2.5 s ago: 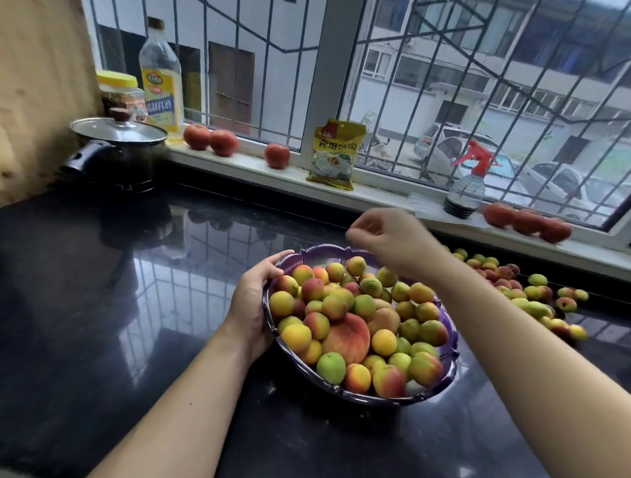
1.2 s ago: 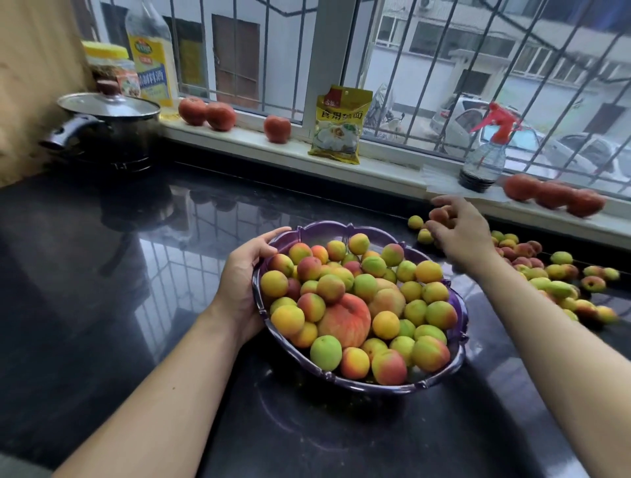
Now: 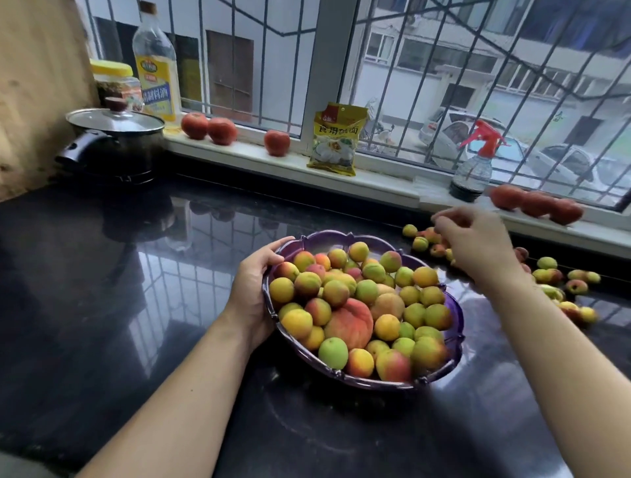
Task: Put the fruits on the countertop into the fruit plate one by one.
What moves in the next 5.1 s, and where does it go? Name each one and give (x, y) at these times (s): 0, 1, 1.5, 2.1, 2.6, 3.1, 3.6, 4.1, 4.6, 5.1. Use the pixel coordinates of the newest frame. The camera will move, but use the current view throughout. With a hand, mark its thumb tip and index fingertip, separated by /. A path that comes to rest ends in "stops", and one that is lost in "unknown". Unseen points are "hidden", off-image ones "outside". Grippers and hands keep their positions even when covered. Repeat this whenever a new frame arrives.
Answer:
small green peach: hidden hidden (413, 225) (438, 259) (418, 267) (385, 283) stops
left hand: (283, 260)/(302, 243) (277, 260)/(294, 244) (287, 258)/(308, 255) (282, 315)/(305, 296) (283, 246)/(316, 257) (274, 264)/(291, 247) (279, 262)/(288, 241) (276, 260)/(288, 241) stops
right hand: (436, 219)/(429, 220) (420, 249)/(423, 232) (419, 219)/(412, 217) (453, 256)/(439, 252) (415, 278)/(402, 255) (384, 278)/(380, 268) (472, 277)/(462, 262) (448, 277)/(459, 259) (457, 270)/(462, 262) (408, 271)/(402, 241)

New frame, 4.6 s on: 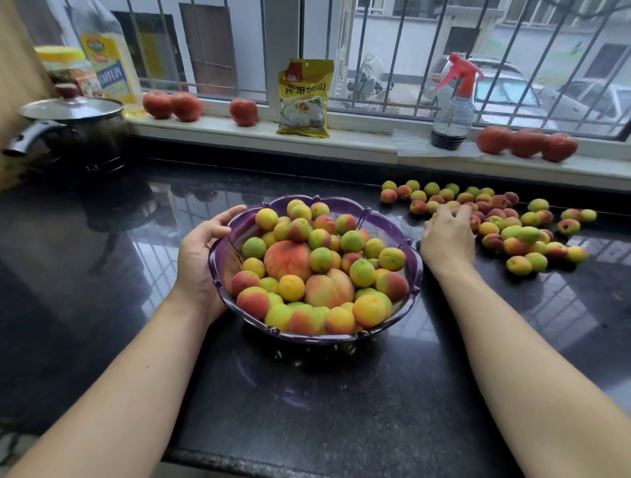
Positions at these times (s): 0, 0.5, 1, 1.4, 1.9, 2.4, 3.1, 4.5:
small green peach with red blush: hidden (371, 218) (354, 237) (340, 251) stops
small orange peach: hidden hidden hidden hidden hidden (421, 200) (368, 249) (370, 249)
right hand: (434, 222)/(439, 214) (363, 225)/(357, 195) (328, 239)/(330, 233) (374, 197)/(374, 196) (406, 214)/(414, 203) (416, 203)/(417, 185) (364, 253)/(361, 236) (414, 210)/(416, 195)

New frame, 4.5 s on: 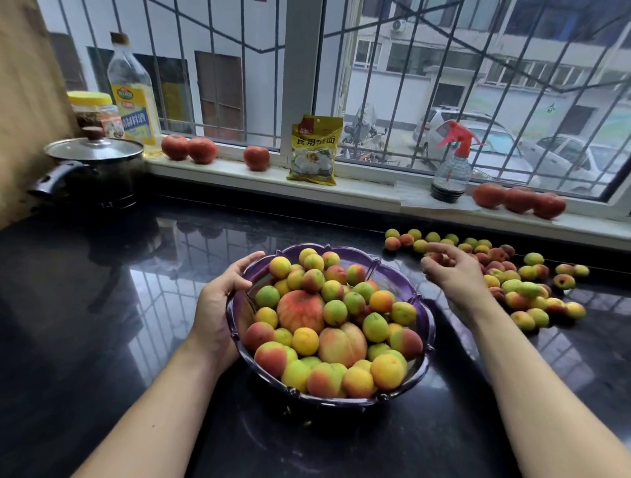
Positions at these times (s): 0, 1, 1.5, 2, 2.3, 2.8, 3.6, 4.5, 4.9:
small red-yellow peach: (434, 258) (384, 274) (383, 279) stops
small red peach: hidden hidden hidden hidden (431, 265) (409, 228) (347, 275) (349, 280) (349, 280)
small yellow peach with red blush: (392, 243) (392, 243) (392, 243) (392, 243) (392, 243) (392, 243) hidden hidden (402, 252)
right hand: (419, 261)/(421, 247) (382, 281)/(370, 265) (397, 270)/(380, 252) (428, 270)/(431, 247) (432, 268)/(440, 261) (402, 244)/(395, 222) (350, 277)/(340, 270) (381, 248)/(386, 228) (394, 254)/(400, 246)

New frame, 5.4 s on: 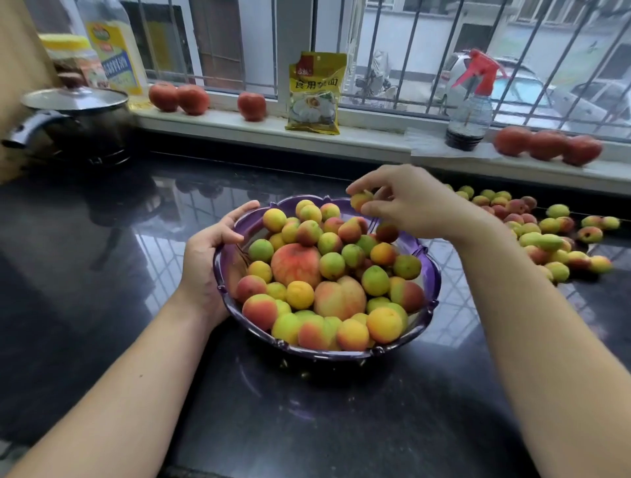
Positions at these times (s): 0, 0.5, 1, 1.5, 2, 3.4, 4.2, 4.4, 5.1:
small yellow peach with red blush: (361, 201) (346, 209) stops
small red-orange peach: (416, 193) (416, 193) (416, 193) (418, 193) (420, 192) (366, 221) stops
right hand: (363, 207)/(347, 189) (351, 207)/(334, 194) (428, 220)/(424, 200) (415, 206)/(419, 185) (415, 196)/(417, 180) (365, 224)/(365, 215) (393, 202)/(395, 185) (401, 205)/(400, 190) (401, 239)/(400, 218)

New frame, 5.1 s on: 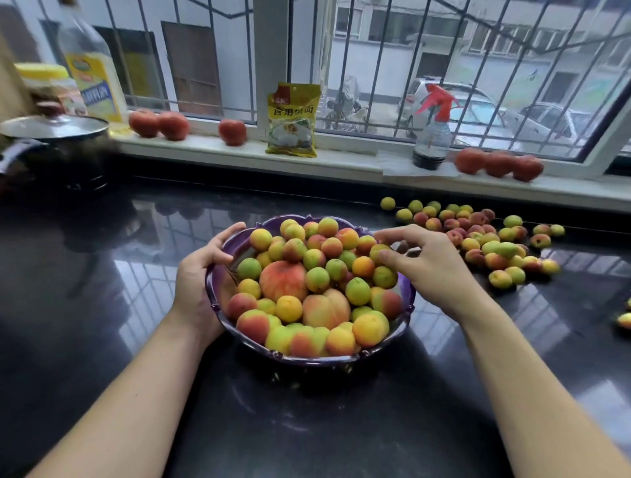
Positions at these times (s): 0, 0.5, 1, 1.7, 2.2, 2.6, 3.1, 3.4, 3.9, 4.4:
purple fruit bowl: (310, 289) (310, 289) (310, 289) (310, 289) (310, 289) (310, 289) (346, 286) stops
small yellow-green peach: (380, 253) (389, 244) stops
small pink-orange peach: (500, 279) (500, 279) (467, 262) (417, 237) (374, 279) (404, 264) stops
small green-red peach: hidden hidden hidden hidden hidden hidden hidden (464, 234) (386, 278) (392, 286)
left hand: (229, 259)/(246, 229) (229, 261)/(245, 230) (228, 259)/(245, 229) (228, 261)/(244, 232) (232, 259)/(247, 228) (229, 261)/(243, 226) (264, 282)/(267, 240) (250, 270)/(265, 242) (257, 276)/(270, 245) (258, 276)/(270, 246)
right hand: (378, 253)/(376, 234) (409, 236)/(402, 226) (476, 281)/(491, 274) (410, 251)/(405, 222) (378, 271)/(359, 265) (453, 234)/(443, 223) (476, 263)/(478, 250) (458, 241)/(455, 223) (380, 281)/(384, 274) (482, 226)/(475, 228)

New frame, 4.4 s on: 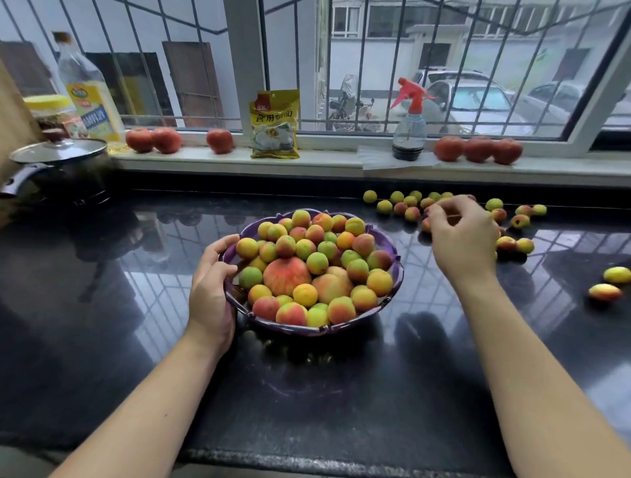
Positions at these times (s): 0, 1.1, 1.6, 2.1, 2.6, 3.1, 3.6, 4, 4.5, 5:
small red peach with green patch: hidden (409, 219) (381, 237) stops
yellow peach: (484, 251) (484, 251) (484, 251) (484, 251) hidden hidden hidden (435, 220) (376, 241) (389, 261)
right hand: (436, 208)/(431, 210) (412, 213)/(407, 205) (382, 236)/(377, 223) (372, 237)/(378, 228) (428, 214)/(425, 215) (453, 250)/(459, 232) (453, 244)/(470, 234) (424, 218)/(437, 210) (374, 252)/(357, 228) (398, 247)/(386, 233)

